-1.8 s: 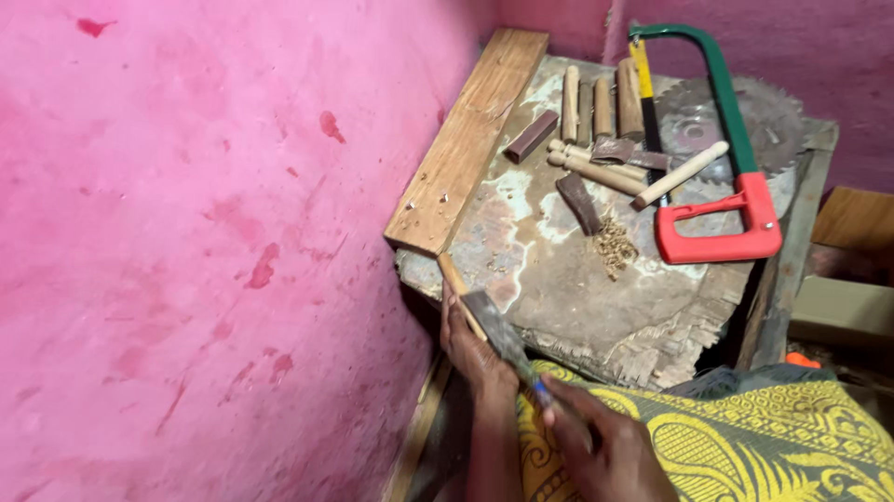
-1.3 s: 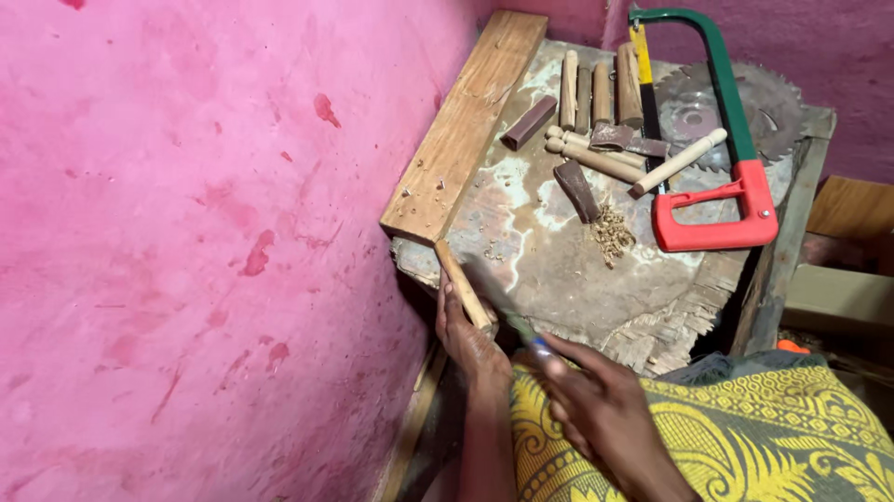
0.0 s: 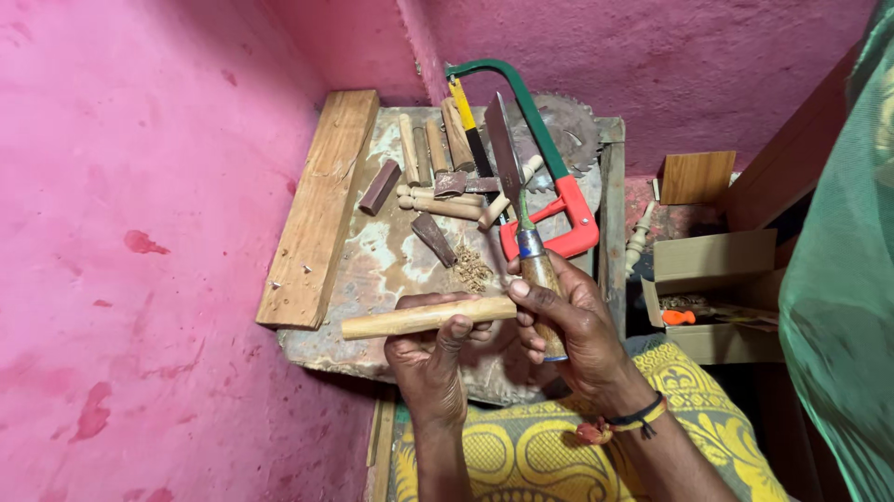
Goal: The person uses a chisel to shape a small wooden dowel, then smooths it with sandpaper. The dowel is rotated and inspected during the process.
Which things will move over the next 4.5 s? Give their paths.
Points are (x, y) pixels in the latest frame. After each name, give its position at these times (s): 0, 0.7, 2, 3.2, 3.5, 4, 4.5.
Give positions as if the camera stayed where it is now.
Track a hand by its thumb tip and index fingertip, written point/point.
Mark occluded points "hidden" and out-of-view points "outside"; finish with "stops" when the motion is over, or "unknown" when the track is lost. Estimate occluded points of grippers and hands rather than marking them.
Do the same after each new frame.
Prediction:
plain wooden dowel: (429, 318) (424, 278) (362, 260) (374, 272) (372, 270) (404, 258) (398, 260)
wooden-handled chisel: (528, 237) (500, 195) (478, 257) (496, 281) (485, 287) stops
left hand: (464, 312)/(448, 300) (469, 275)/(444, 255) (341, 268)/(387, 252) (357, 275)/(376, 265) (348, 271)/(373, 256) (426, 252)/(421, 243) (423, 253)/(412, 246)
right hand: (521, 285)/(512, 275) (489, 245)/(486, 220) (454, 292)/(447, 232) (483, 287)/(488, 265) (476, 297)/(478, 275) (473, 293)/(477, 271) (473, 296)/(474, 267)

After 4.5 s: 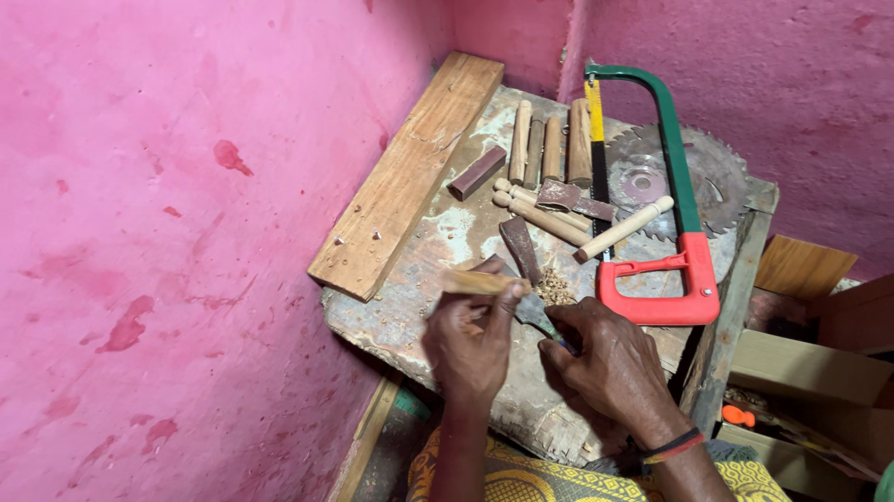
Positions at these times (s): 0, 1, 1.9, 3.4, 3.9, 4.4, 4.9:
plain wooden dowel: (483, 283) (525, 316) (563, 300) (444, 286) (458, 284) (495, 279) (495, 288)
folded piece of sandpaper: (559, 195) (559, 195) (559, 195) hidden (570, 194) (503, 279) (533, 274)
left hand: (516, 286)/(503, 273) (446, 275)/(469, 272) (531, 300)/(523, 297) (429, 278)/(451, 272) (443, 276)/(457, 273) (499, 279)/(502, 262) (489, 281)/(501, 273)
right hand: (547, 347)/(555, 314) (574, 312)/(543, 303) (620, 275)/(611, 259) (517, 208)/(511, 188) (592, 199)/(588, 201) (523, 285)/(526, 259) (556, 279)/(560, 250)

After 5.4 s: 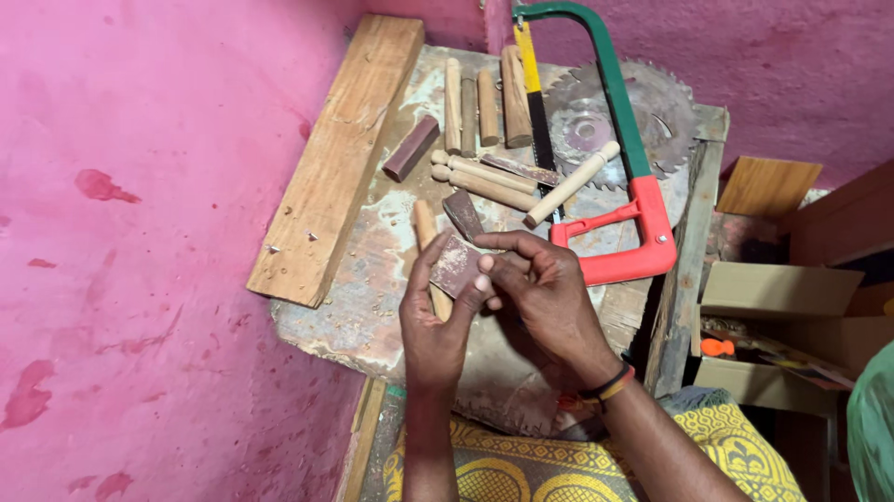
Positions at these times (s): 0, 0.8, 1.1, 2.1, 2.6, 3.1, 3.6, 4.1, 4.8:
plain wooden dowel: (432, 259) (439, 261) (440, 245) (404, 260) (386, 254) (383, 264) (388, 263) stops
folded piece of sandpaper: (457, 266) (464, 275) (454, 297) (471, 289) stops
wooden peg with knob head: (483, 172) (483, 172) (483, 172) (483, 172) (478, 166) (568, 182) (542, 209) (545, 212) (550, 210)
left hand: (486, 279)/(449, 230) (492, 282)/(476, 250) (494, 288)/(470, 278) (403, 267)/(394, 261) (395, 262)/(382, 241) (436, 249)/(414, 231) (444, 251)/(410, 240) (454, 253)/(429, 242) (457, 258)/(429, 240)
right hand: (484, 260)/(474, 242) (497, 255)/(476, 246) (482, 275)/(468, 258) (524, 170)/(524, 159) (469, 182)/(482, 166) (529, 205)/(533, 187) (503, 229)/(520, 204) (493, 238)/(500, 222) (494, 238)/(494, 229)

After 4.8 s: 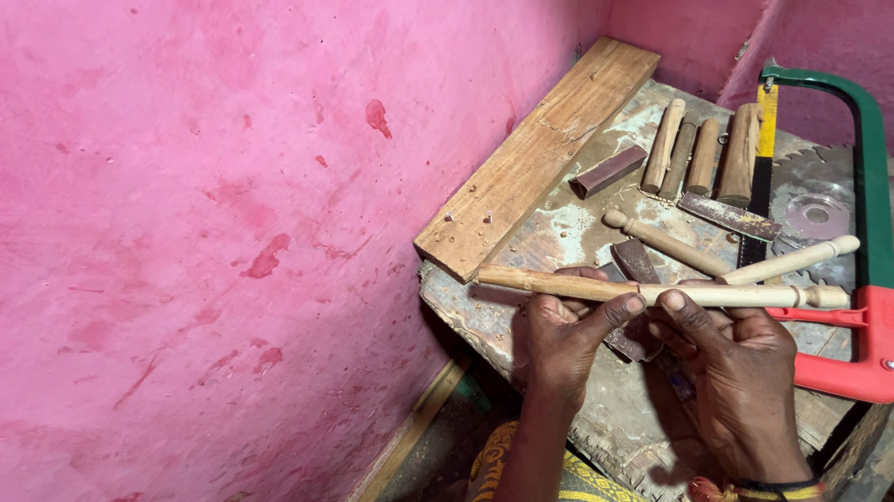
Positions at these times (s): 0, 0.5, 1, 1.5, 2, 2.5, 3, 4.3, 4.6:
plain wooden dowel: (557, 284) (555, 282) (552, 283) (553, 282) (552, 283) (549, 285) (546, 285) (624, 334) (612, 330)
wooden peg with knob head: (743, 296) (741, 296) (738, 296) (737, 297) (736, 297) (738, 299) (734, 299) (832, 278) (784, 279)
left hand: (633, 305)/(603, 275) (633, 305)/(601, 277) (628, 299)/(599, 273) (628, 298)/(596, 272) (629, 303)/(599, 274) (629, 311)/(605, 276) (626, 306)/(600, 275) (663, 342)/(660, 309) (665, 336)/(657, 300)
right hand: (680, 300)/(679, 291) (673, 302)/(680, 289) (673, 301)/(679, 287) (672, 302)/(679, 287) (670, 304)/(679, 288) (670, 307)/(678, 284) (664, 310)/(672, 287) (773, 298)/(781, 262) (732, 304)/(729, 267)

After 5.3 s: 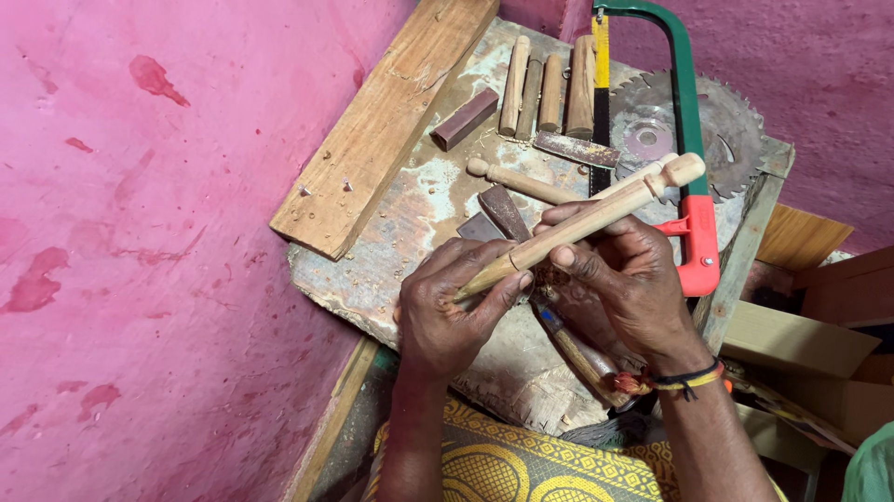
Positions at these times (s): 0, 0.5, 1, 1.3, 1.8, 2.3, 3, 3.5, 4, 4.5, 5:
plain wooden dowel: (472, 284) (473, 283) (470, 284) (468, 282) (459, 292) (450, 300) (445, 309) (449, 309) (445, 292) (493, 246) (516, 234)
folded piece of sandpaper: (506, 283) (506, 283) (506, 283) (506, 283) (506, 283) (506, 283) (504, 281) (504, 252) (411, 240) (405, 244) (487, 250)
wooden peg with knob head: (606, 211) (606, 212) (604, 210) (601, 209) (638, 181) (552, 211) stops
left hand: (524, 278)/(512, 244) (524, 277)/(510, 244) (522, 274)/(509, 242) (520, 276)/(507, 243) (465, 236)/(466, 224) (424, 228)/(460, 225) (413, 232)/(438, 212) (416, 227)/(453, 223) (378, 231)/(398, 222) (380, 232)/(400, 208) (447, 247)/(483, 219)
right hand: (560, 251)/(553, 219) (561, 250)/(554, 221) (559, 250)/(555, 219) (554, 250)/(552, 219) (615, 209)/(601, 202) (554, 237)/(572, 218) (506, 307)/(510, 259) (507, 259)/(514, 245) (445, 299)/(462, 279) (479, 261)/(476, 271) (479, 276)/(499, 227)

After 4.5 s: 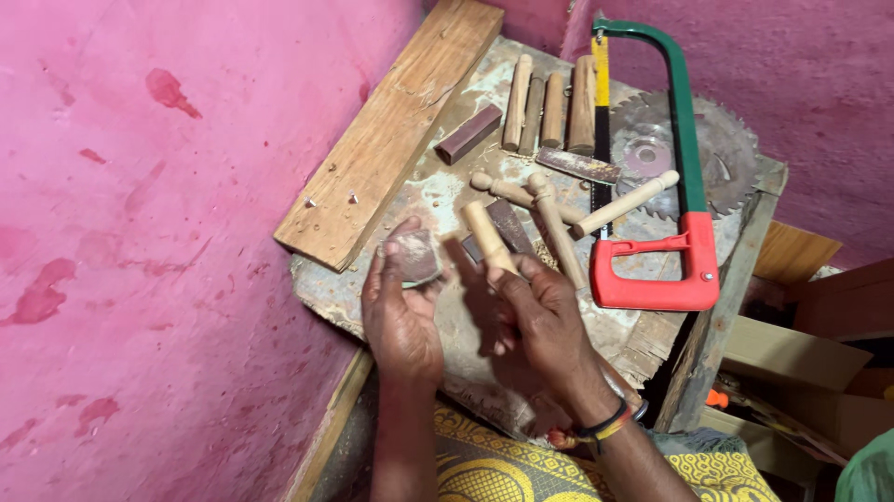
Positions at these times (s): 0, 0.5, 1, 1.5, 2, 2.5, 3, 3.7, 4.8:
plain wooden dowel: (500, 259) (523, 248) (520, 250) (523, 250) (581, 230) (483, 252) (470, 263) (489, 255) (456, 305)
folded piece of sandpaper: (412, 257) (495, 263) (508, 271) (505, 270) (516, 269) (424, 269) (432, 254) (453, 254) (415, 271)
left hand: (389, 245)/(408, 221) (455, 260)/(489, 232) (481, 275)/(489, 252) (487, 262)/(491, 253) (475, 255)/(459, 243) (379, 261)/(415, 227) (385, 276)/(416, 210) (423, 297)/(428, 213) (386, 249)/(418, 254)
right hand: (487, 274)/(483, 284) (487, 289)/(506, 241) (494, 284)/(522, 247) (498, 290)/(518, 255) (536, 261)/(534, 260) (493, 273)/(477, 250) (482, 285)/(474, 257) (520, 262)/(505, 278) (457, 305)/(457, 318)

